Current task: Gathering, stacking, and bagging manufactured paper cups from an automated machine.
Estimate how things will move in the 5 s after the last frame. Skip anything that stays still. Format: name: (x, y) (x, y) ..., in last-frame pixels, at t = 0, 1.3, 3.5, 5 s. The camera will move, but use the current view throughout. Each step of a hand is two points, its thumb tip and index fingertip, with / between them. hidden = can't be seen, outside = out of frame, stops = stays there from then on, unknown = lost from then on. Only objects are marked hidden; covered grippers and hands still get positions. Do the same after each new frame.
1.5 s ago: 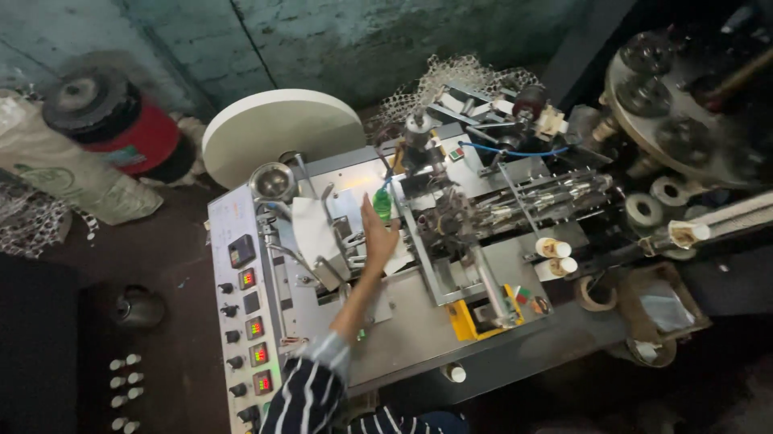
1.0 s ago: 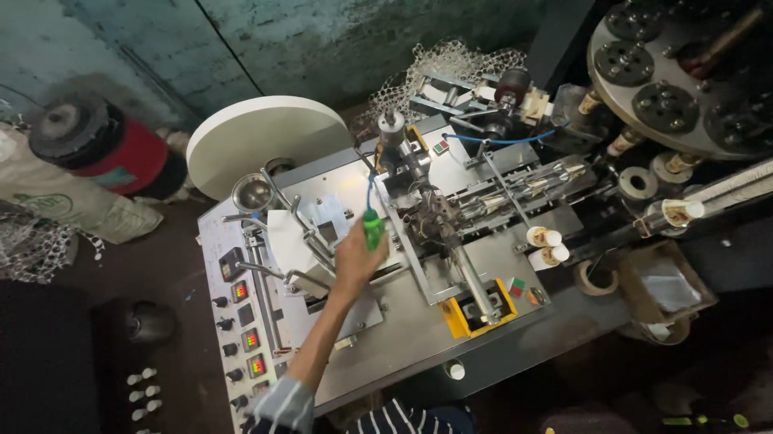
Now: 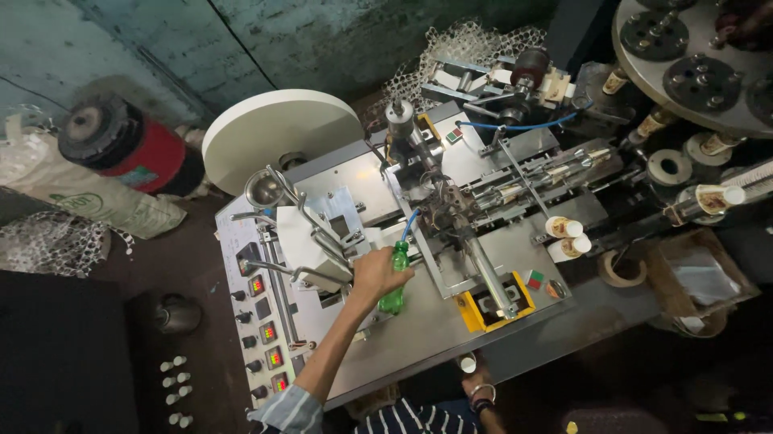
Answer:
green bottle with blue nozzle: (394, 280) (393, 278) (377, 186) (377, 186)
stack of paper cups: (467, 363) (339, 368) (312, 358) (312, 358)
left hand: (409, 273)/(390, 265) (409, 269)/(390, 263) (444, 370)/(429, 355) outside/(325, 433)
right hand: (464, 370)/(468, 354) (350, 377)/(348, 349) outside (349, 383)/(357, 350)

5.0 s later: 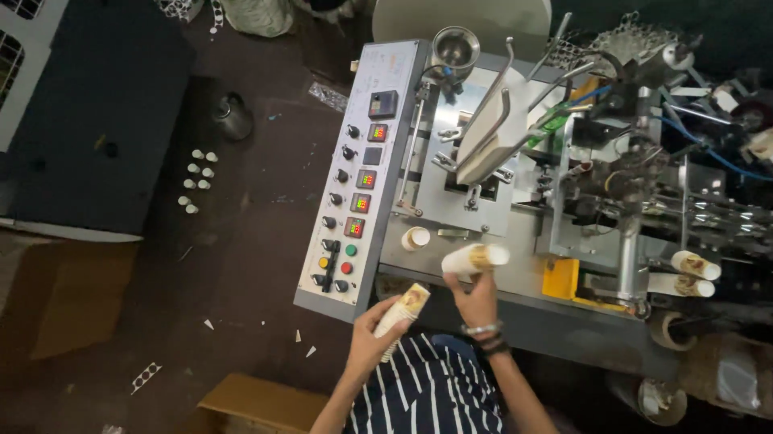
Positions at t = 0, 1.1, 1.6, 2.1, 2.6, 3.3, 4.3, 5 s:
stack of paper cups: (473, 258) (435, 231) stops
stack of paper cups: (402, 310) (438, 302) (455, 253) (455, 237) stops
stack of paper cups: hidden hidden hidden hidden hidden (609, 331) (513, 335) (417, 311)
left hand: (406, 323)/(400, 300) (406, 293)/(434, 294) (381, 308)/(394, 303) (395, 308)/(407, 301) (449, 311)/(451, 308) (501, 344)/(500, 340) (526, 368)/(510, 307) (419, 316)/(418, 276)
right hand: (447, 274)/(466, 252) (424, 320)/(438, 293) (443, 261)/(457, 251) (476, 308)/(486, 290) (664, 296)/(700, 284) (602, 327)/(614, 324) (545, 291)/(527, 272) (472, 241)/(485, 219)

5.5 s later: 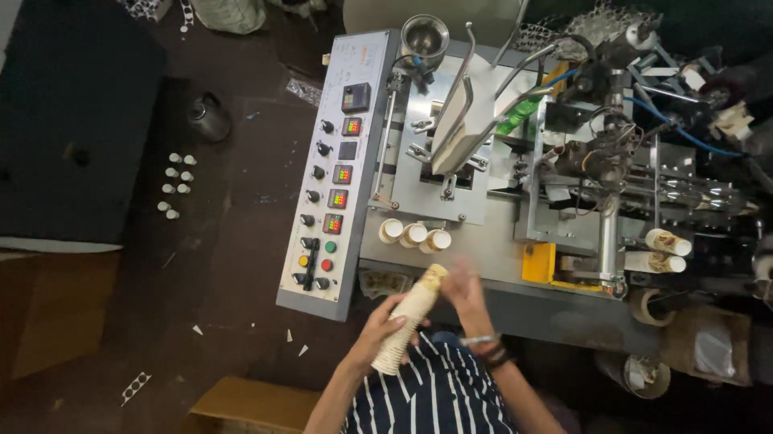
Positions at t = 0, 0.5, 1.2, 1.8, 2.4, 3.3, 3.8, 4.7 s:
stack of paper cups: (409, 319) (459, 287) (467, 250) (468, 238) stops
short stack of paper cups: hidden hidden (402, 311) (426, 307) (704, 298) outside (698, 273) (581, 357)
stack of printed paper cups: (668, 242) (668, 242) (668, 242) (668, 242) (668, 242) (713, 256) (655, 268) (548, 338)
stack of printed paper cups: (655, 263) (655, 263) (655, 263) (655, 263) (655, 263) (655, 263) (642, 266) (528, 322)
left hand: (403, 315)/(411, 293) (424, 300)/(434, 303) (388, 306)/(397, 303) (414, 302)/(422, 297) (552, 319)/(546, 309) (559, 330)/(552, 319) (548, 336)/(542, 327) (559, 344)/(545, 307)
right hand: (451, 279)/(474, 253) (450, 303)/(456, 285) (451, 262)/(473, 243) (491, 264)/(513, 241) (690, 307)/(678, 307) (719, 257)/(747, 250) (639, 264)/(643, 263) (514, 323)/(518, 313)

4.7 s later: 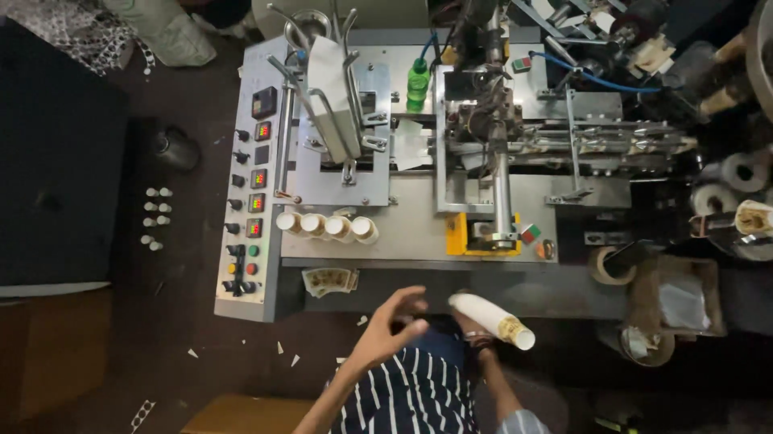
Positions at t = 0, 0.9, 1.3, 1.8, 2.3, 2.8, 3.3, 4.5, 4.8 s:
short stack of paper cups: (516, 333) (397, 250) (429, 224) (392, 230) stops
stack of printed paper cups: (493, 318) (391, 328) (378, 329) (349, 327) (397, 318) (440, 242) (417, 230) stops
stack of printed paper cups: (467, 305) (368, 410) (353, 409) (345, 400) (361, 387) (357, 334) (344, 326) (407, 296) (441, 285)
left hand: (421, 324)/(418, 289) (398, 339)/(376, 283) (373, 351)/(364, 305) (349, 338)/(332, 301) (369, 385)/(367, 336) (361, 336)/(361, 312) (347, 327)/(345, 306) (364, 295)/(387, 289) (387, 297)/(402, 286)
right hand: (453, 308)/(458, 298) (403, 260)/(395, 251) (405, 271)/(410, 250) (380, 243)/(398, 229) (401, 285)/(402, 273) (413, 255)/(433, 238) (398, 239)/(417, 213) (389, 312)/(407, 277) (422, 301)/(435, 281)

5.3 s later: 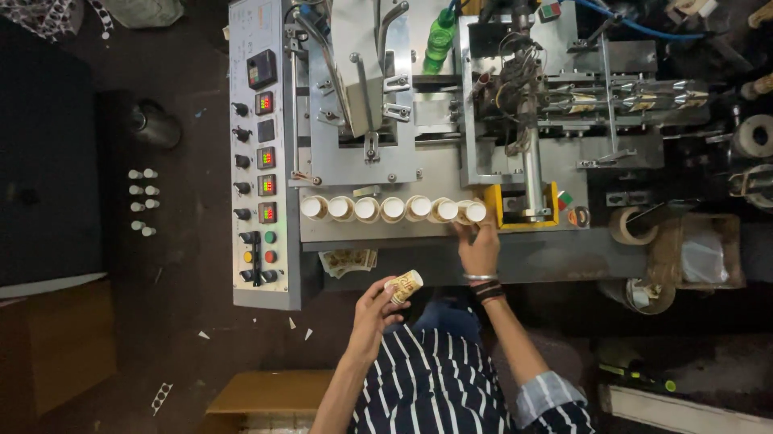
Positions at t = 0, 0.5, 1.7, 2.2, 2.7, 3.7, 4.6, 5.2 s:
few nested paper cups: (403, 287) (444, 280) (590, 240) (630, 160) (620, 160) stops
printed paper cup: hidden hidden hidden hidden hidden (510, 255) outside hidden
clear plastic bags: hidden hidden hidden hidden hidden hidden (714, 238) (699, 249)
left hand: (388, 289)/(397, 280) (421, 279)/(438, 276) (498, 282)/(510, 275) (472, 299)/(469, 288) (491, 233)/(490, 225) (497, 262)/(485, 241) outside outside
right hand: (455, 222)/(476, 202) (444, 285)/(452, 257) (593, 241)/(618, 227) (633, 160)/(657, 148) (632, 162)/(651, 144) (494, 230)/(518, 189) (691, 259)/(689, 259) (699, 205)/(715, 207)

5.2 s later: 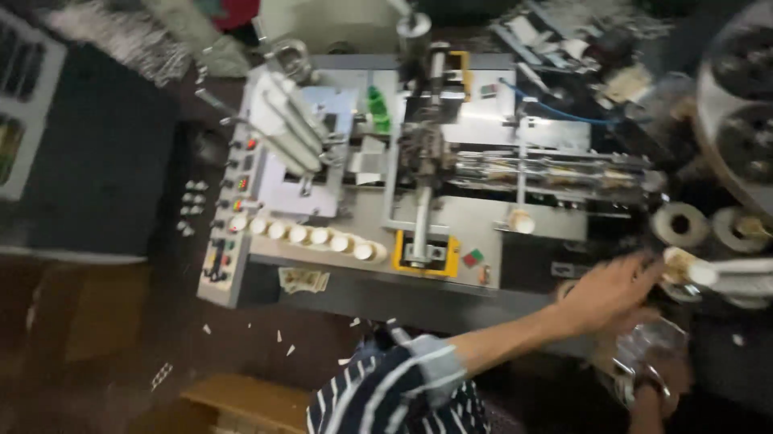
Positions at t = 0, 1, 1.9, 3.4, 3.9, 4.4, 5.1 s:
stack of printed paper cups: (368, 251) (368, 251) (368, 251) (368, 251) (368, 251) (368, 251) (341, 311)
clear plastic bags: (649, 346) (366, 337) (307, 353) (312, 339) (313, 349) (319, 331) (333, 329)
left hand: (650, 314)/(661, 261) (373, 319)/(385, 317) (319, 330)/(330, 332) (330, 323)/(339, 324) (329, 328)/(333, 329) (323, 310)/(332, 307) (351, 297)/(360, 295)
right hand: (651, 296)/(673, 301) (396, 332)/(400, 328) (302, 392)/(314, 379) (351, 318)/(346, 322) (374, 316)/(365, 326) (357, 304)/(360, 299) (362, 288)/(353, 297)

